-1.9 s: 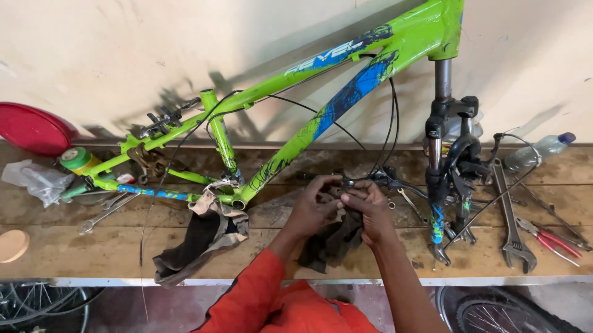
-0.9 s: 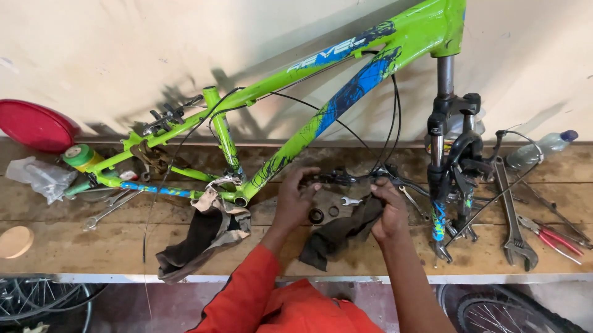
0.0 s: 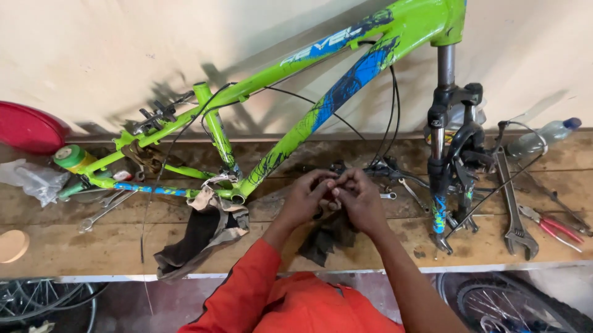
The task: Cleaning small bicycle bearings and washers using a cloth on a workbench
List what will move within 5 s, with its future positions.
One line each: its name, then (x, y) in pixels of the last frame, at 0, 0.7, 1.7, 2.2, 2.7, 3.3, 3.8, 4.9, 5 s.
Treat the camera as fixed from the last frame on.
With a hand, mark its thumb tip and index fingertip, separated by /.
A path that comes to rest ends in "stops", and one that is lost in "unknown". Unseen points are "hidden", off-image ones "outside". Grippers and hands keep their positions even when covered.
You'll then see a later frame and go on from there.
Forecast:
dark cleaning cloth: (328, 235) (335, 235) (337, 234) (338, 229) (335, 232) (337, 231) (339, 228) (333, 231) (334, 232)
silver bearing ring: (334, 187) (302, 206) (292, 204) stops
left hand: (330, 179)/(336, 173) (304, 207)/(306, 198) (318, 203)/(317, 195) (330, 213)/(330, 199) (345, 195)/(344, 186) (341, 186)/(347, 183) (344, 194)/(347, 180) (331, 182)/(334, 197) (336, 183)/(335, 186)
right hand: (336, 189)/(339, 180) (357, 191)/(361, 185) (370, 196)/(369, 188) (362, 201)/(369, 188) (352, 199)/(359, 185) (348, 200)/(353, 185) (352, 199)/(357, 188) (341, 201)/(340, 186) (342, 198)/(345, 185)

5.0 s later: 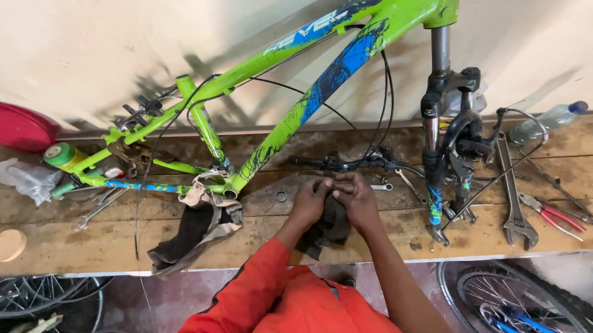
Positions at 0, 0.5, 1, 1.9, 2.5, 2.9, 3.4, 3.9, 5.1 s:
dark cleaning cloth: (327, 225) (329, 224) (325, 227) (328, 228) (322, 232) (325, 229) (318, 234) (333, 222) (332, 226)
left hand: (328, 176)/(328, 178) (329, 173)/(330, 178) (321, 172)/(323, 171) (337, 186)/(336, 185) (323, 178)/(317, 209) (336, 185)/(327, 182) (325, 177)/(328, 194) (315, 173)/(328, 195) (328, 183)/(333, 195)
right hand: (336, 191)/(338, 177) (337, 188)/(344, 177) (328, 192)/(333, 180) (335, 186)/(338, 193) (329, 192)/(326, 190) (334, 189)/(332, 193) (326, 189)/(330, 192) (356, 182)/(355, 185) (360, 197)/(371, 185)

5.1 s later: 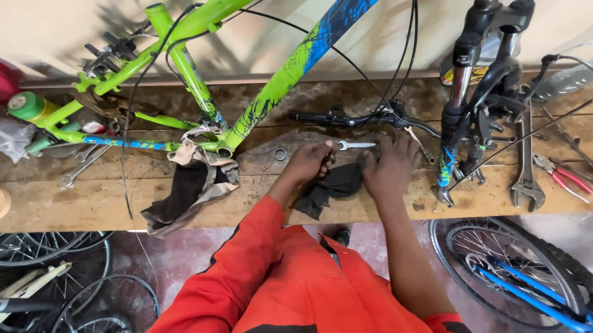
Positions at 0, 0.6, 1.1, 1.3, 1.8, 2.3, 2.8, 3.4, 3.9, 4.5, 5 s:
dark cleaning cloth: (334, 187) (362, 173) (356, 172) (353, 169) (349, 164) (349, 159) (359, 175) (372, 162) (348, 175) stops
small metal washer ring: hidden (328, 157) hidden hidden hidden hidden (334, 139) hidden hidden hidden hidden
left hand: (332, 141)/(336, 154) (325, 142)/(328, 153) (338, 137)/(332, 139) (330, 129)/(329, 133) (323, 123)/(333, 122) (328, 124)/(336, 124) (326, 128)/(339, 128) (335, 135)/(339, 130) (340, 150)/(346, 139) (339, 147)/(343, 155) (343, 153)/(346, 135)
right hand: (366, 157)/(379, 144) (314, 197)/(313, 187) (346, 148)/(342, 154) (353, 150)/(348, 158) (353, 143)/(353, 148) (372, 132)/(368, 138) (351, 154)/(352, 159) (336, 165)/(332, 147) (351, 157)/(346, 145) (338, 160)/(338, 156) (352, 152)/(347, 147)

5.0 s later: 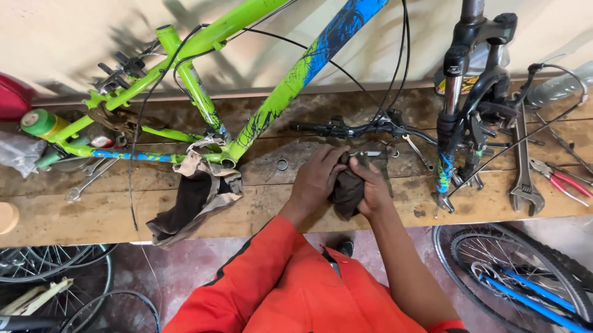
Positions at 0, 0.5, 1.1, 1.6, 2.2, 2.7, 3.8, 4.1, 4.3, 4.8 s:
dark cleaning cloth: (348, 189) (344, 190) (341, 190) (352, 187) (346, 191) (339, 193) (339, 197) (337, 199) (336, 196) (337, 192)
left hand: (344, 162)/(346, 145) (340, 152)/(347, 141) (336, 150)/(341, 148) (344, 153)/(347, 142) (346, 150)/(352, 142) (341, 156)/(346, 145) (347, 147)/(336, 154) (337, 140)/(338, 163) (338, 149)/(339, 170) (348, 146)/(337, 151)
right hand: (352, 161)/(347, 157) (347, 160)/(336, 160) (351, 154)/(349, 156) (360, 160)/(353, 151) (351, 161)/(343, 161) (344, 159)/(349, 166) (340, 154)/(337, 160) (342, 161)/(343, 160) (338, 163)/(340, 158) (341, 158)/(336, 156)

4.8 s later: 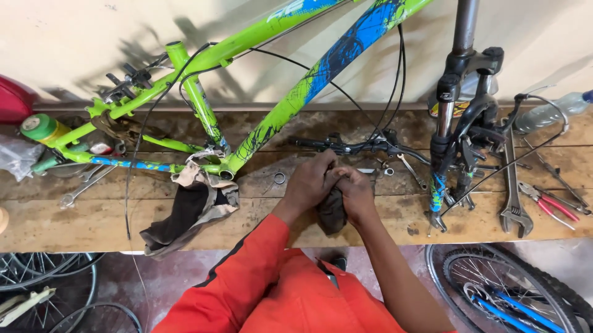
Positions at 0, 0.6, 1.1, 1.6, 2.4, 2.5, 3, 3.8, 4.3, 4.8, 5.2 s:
dark cleaning cloth: (332, 208) (331, 209) (328, 209) (337, 204) (337, 198) (336, 198) (334, 202) (335, 207) (337, 197) (328, 206) (336, 204)
small metal washer ring: hidden hidden hidden hidden (315, 174) (314, 175) (318, 171) (317, 168) (316, 166) (307, 171) (301, 174)
left hand: (344, 164)/(333, 168) (325, 156)/(333, 177) (320, 147)/(326, 177) (335, 167)/(332, 167) (301, 151)/(316, 169) (301, 151)/(317, 169) (309, 153)/(323, 171) (322, 157)/(337, 156) (305, 146)/(326, 169) (317, 148)/(322, 180) (328, 155)/(323, 174)
right hand: (336, 174)/(332, 173) (328, 174)/(334, 174) (325, 179)/(323, 176) (340, 173)/(336, 172) (346, 169)/(342, 166) (345, 169)/(340, 168) (336, 171)/(333, 171) (339, 178)/(336, 181) (345, 166)/(344, 164) (334, 185)/(327, 176) (334, 175)/(329, 169)

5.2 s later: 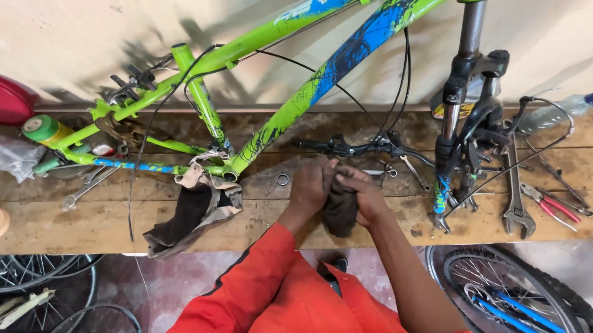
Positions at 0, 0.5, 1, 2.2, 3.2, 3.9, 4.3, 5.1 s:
dark cleaning cloth: (340, 205) (352, 196) (349, 200) (373, 196) (353, 214) stops
small metal washer ring: (306, 176) (298, 180) hidden hidden (295, 185) (295, 185) (295, 185) hidden
black bearing cup: hidden (311, 188) (311, 188) (323, 169) (362, 178) (379, 177) (386, 174) (364, 173)
thin dark washer ring: hidden hidden hidden (329, 207) hidden (327, 208) (322, 200) (309, 183)
left hand: (334, 157)/(329, 176) (311, 180)/(303, 172) (311, 185)/(302, 172) (311, 166)/(323, 162) (338, 192)/(338, 189) (326, 213)/(329, 203) (322, 204)/(318, 194) (306, 177)/(307, 169)
right hand: (339, 177)/(334, 171) (375, 169)/(372, 171) (372, 173)/(371, 168) (400, 165)/(398, 167) (347, 189)/(357, 169) (361, 184)/(378, 171) (366, 171)/(383, 160) (349, 178)/(364, 162)

